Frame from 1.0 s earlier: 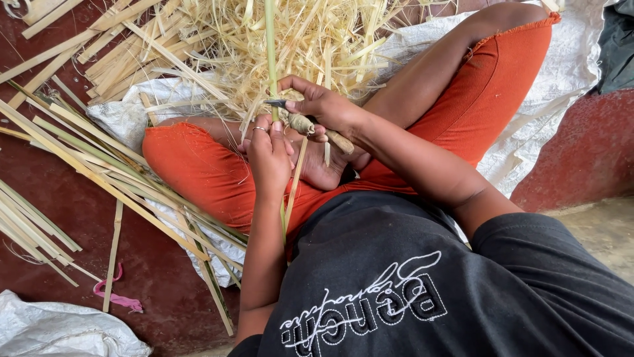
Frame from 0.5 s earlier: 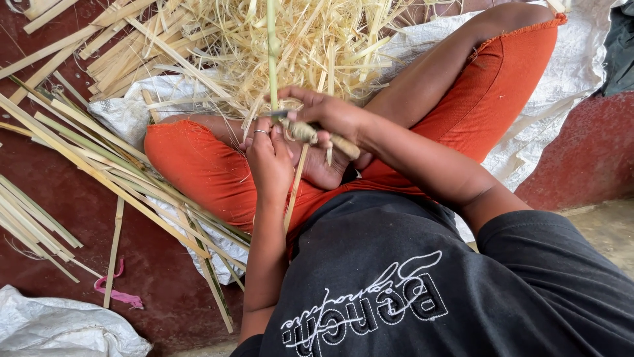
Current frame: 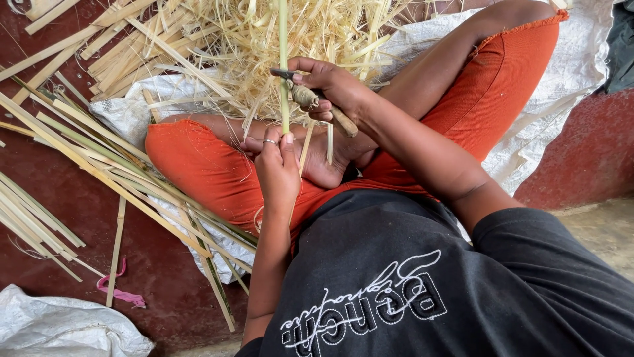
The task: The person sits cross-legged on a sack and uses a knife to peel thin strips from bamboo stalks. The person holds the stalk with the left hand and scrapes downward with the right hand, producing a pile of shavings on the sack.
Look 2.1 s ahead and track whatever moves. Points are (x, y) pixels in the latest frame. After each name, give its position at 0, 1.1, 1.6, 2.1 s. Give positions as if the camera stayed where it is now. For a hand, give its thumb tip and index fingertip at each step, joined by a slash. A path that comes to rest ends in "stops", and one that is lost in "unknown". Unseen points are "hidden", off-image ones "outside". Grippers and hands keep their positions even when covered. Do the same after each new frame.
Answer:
green bamboo strip: (284, 61) (279, 67) (284, 75) (274, 101)
knife with wooden handle: (313, 101) (316, 102) (319, 75) hidden
left hand: (287, 135)/(287, 139) (279, 151)/(283, 150) (282, 157)/(285, 153) (268, 178)/(275, 177)
right hand: (294, 83)/(287, 79) (293, 83)/(279, 69) (297, 53)/(289, 41) unknown

